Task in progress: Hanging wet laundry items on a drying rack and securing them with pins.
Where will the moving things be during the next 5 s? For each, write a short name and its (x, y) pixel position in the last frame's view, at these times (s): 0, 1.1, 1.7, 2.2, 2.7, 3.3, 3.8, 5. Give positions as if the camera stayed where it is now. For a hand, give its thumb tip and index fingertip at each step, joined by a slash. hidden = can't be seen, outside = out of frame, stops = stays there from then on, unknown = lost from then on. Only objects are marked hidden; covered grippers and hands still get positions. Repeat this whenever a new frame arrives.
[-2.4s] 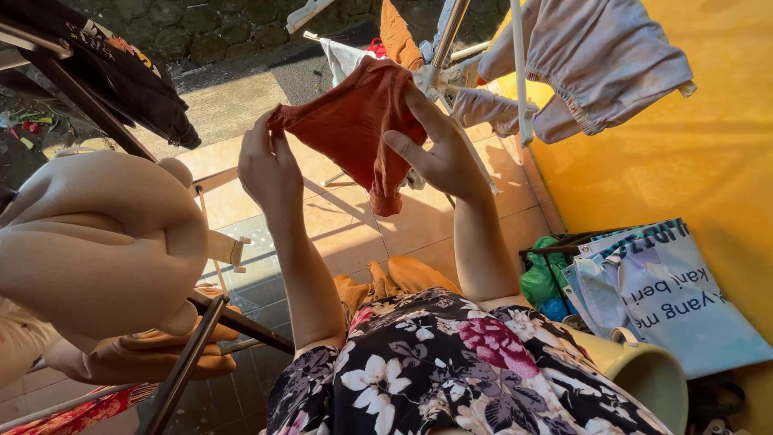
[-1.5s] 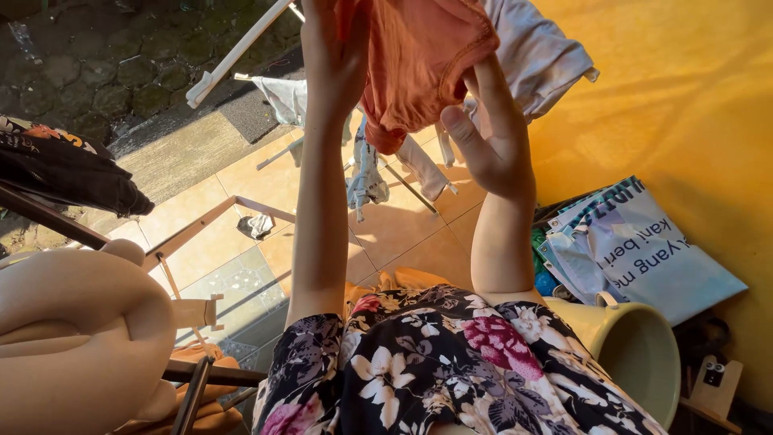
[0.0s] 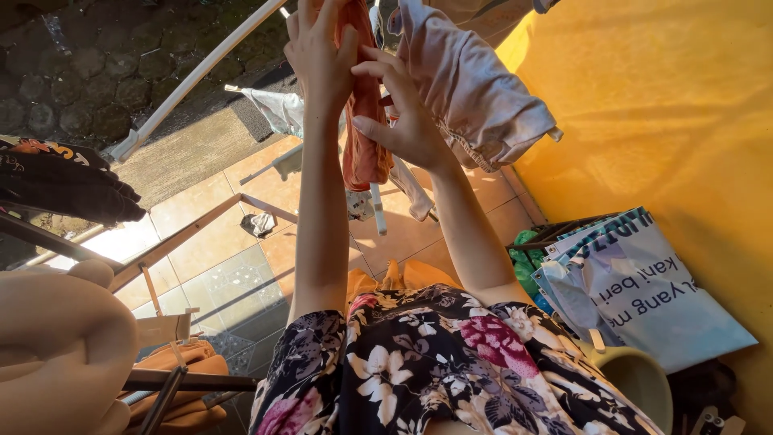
rust-orange shorts: (365, 127) (365, 82) stops
brown shorts: hidden hidden hidden (584, 395) (584, 395) (563, 376) (638, 376) outside
left hand: (348, 30)/outside (298, 178)/(298, 144) (361, 301)/(361, 279) (519, 361)/(519, 345) (590, 383)/(598, 380) (561, 365)/(553, 357) (621, 367)/(615, 342) outside
right hand: (354, 121)/(357, 70) (376, 152)/(371, 112) (443, 310)/(446, 280) (606, 399)/(594, 380) (652, 390)/(642, 383) (535, 359)/(537, 352) (629, 377)/(638, 387) (631, 423)/(625, 413)

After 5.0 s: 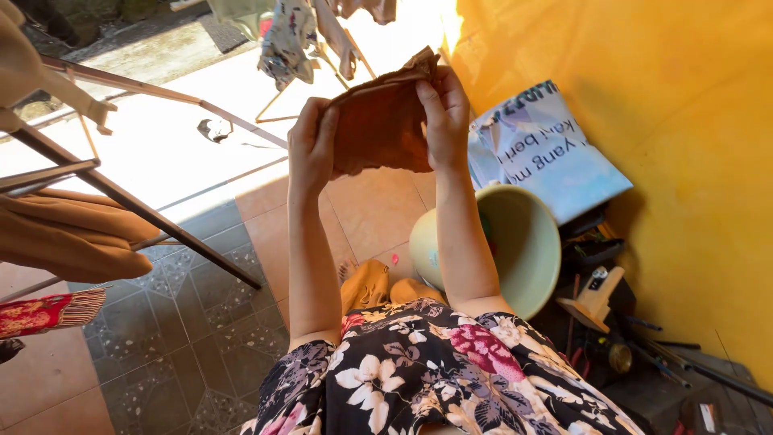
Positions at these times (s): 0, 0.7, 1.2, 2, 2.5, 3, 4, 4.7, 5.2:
brown shorts: (380, 121) (235, 89) (165, 22) outside outside outside outside outside outside
white rotating drying rack: (316, 48) (316, 48) (316, 48) (316, 48) (316, 48) (316, 48) (316, 48) outside outside
left hand: (333, 109)/(335, 111) (204, 68)/(200, 53) (186, 38)/(142, 5) outside outside outside outside outside outside
right hand: (423, 80)/(420, 74) (279, 59)/(277, 11) outside outside outside outside outside outside outside

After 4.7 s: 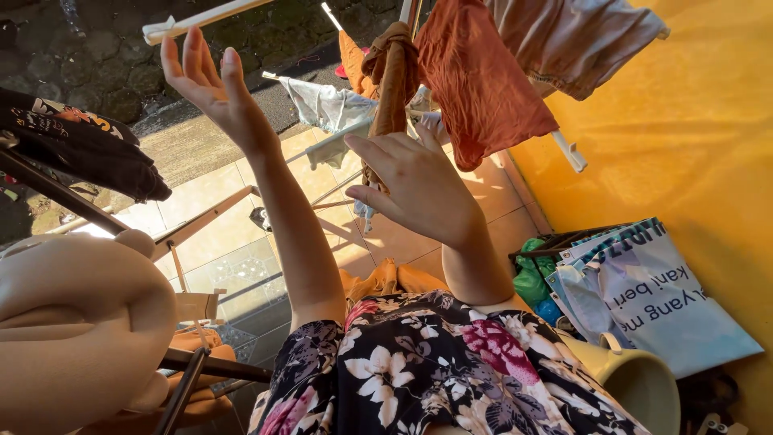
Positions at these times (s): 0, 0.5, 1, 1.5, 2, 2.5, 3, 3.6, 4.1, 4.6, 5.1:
rust-orange shorts: hidden hidden hidden hidden (584, 400) (584, 400) (584, 400) (596, 386) (575, 379) (680, 410) outside
white rotating drying rack: (411, 24) (413, 117) (406, 105) (418, 189) stops
left hand: (230, 57)/(165, 38) (196, 86)/(165, 76) (359, 164)/(379, 134) (399, 211)/(404, 164) (433, 324)/(441, 281) (623, 425)/(627, 398) (674, 411)/(678, 402) (584, 389)/(580, 382) (564, 379)/(564, 365) (672, 417)/(672, 391) outside
right hand: (349, 195)/(352, 136) (421, 167)/(446, 130) (422, 169)/(425, 131) (436, 196)/(448, 154) (463, 321)/(490, 294) (659, 434)/(687, 427) (710, 423)/(722, 416) (588, 389)/(590, 384) (548, 380)/(554, 374) (681, 401)/(670, 387) outside/(764, 432)

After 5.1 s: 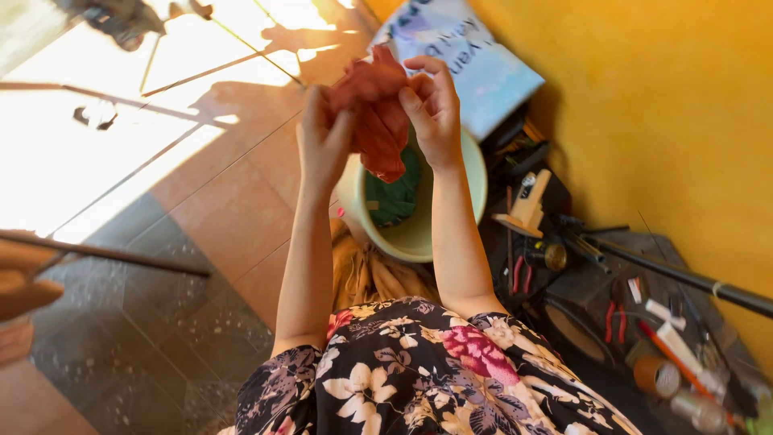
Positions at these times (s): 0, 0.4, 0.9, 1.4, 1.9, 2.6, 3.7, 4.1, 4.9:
rust-orange shorts: (377, 109) (180, 116) (81, 141) (32, 112) outside outside outside outside outside
left hand: (351, 106)/(344, 109) (158, 101)/(144, 103) (106, 141)/(68, 110) outside/(28, 111) outside outside outside outside outside
right hand: (401, 89)/(404, 65) (212, 202)/(199, 125) (77, 101)/(79, 108) (36, 52)/(4, 56) outside outside outside outside outside

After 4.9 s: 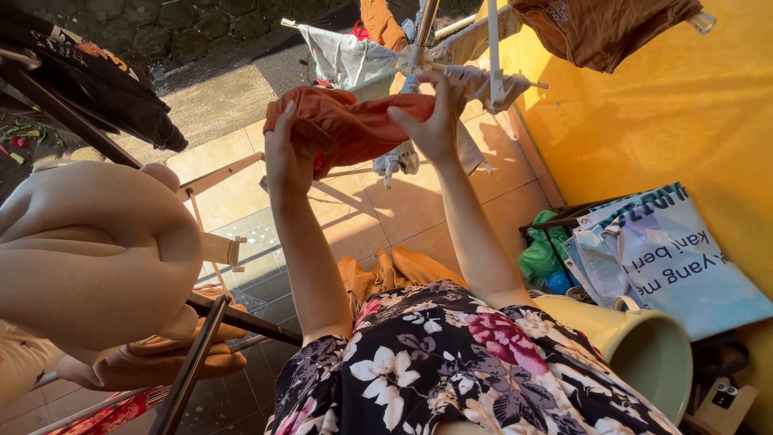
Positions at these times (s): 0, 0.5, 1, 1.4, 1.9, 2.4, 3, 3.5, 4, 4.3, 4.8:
rust-orange shorts: (348, 127) (362, 131) (390, 140) (364, 157) (457, 127) (521, 5) outside outside outside outside outside
left hand: (290, 105)/(295, 104) (339, 120)/(332, 109) (354, 146)/(348, 106) (299, 128)/(284, 129) (342, 91)/(329, 63) outside outside outside outside outside outside
right hand: (400, 103)/(426, 79) (403, 104)/(404, 92) (442, 87)/(442, 74) (398, 165)/(416, 143) (578, 108)/(585, 109) outside outside outside outside outside outside

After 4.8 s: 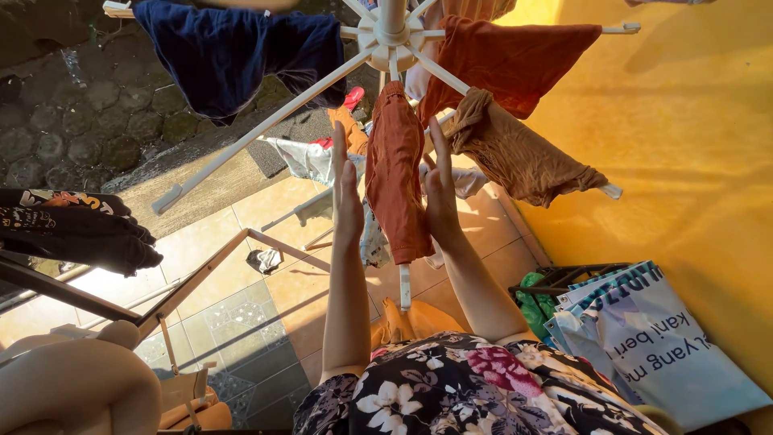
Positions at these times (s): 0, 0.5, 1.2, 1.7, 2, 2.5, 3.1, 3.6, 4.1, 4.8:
rust-orange shorts: (397, 172) (402, 168) (506, 148) (506, 148) (506, 148) (506, 148) hidden hidden hidden hidden
white rotating drying rack: (390, 42) (390, 42) (390, 42) (385, 136) (391, 139) (384, 165) (384, 165) (384, 165) (384, 165) hidden
dark green garment: hidden hidden hidden hidden hidden hidden hidden outside outside (566, 413)
left hand: (350, 161)/(339, 126) (398, 182)/(397, 159) (235, 217)/(150, 209) (339, 274)/(288, 264) (416, 287)/(406, 278) (487, 348)/(481, 316) outside/(474, 411) outside outside (552, 409)/(536, 390)
right hand: (431, 164)/(440, 124) (422, 181)/(403, 169) (358, 219)/(345, 202) (449, 270)/(382, 231) (494, 332)/(426, 269) (567, 375)/(516, 298) outside/(514, 402) outside outside (582, 418)/(573, 411)

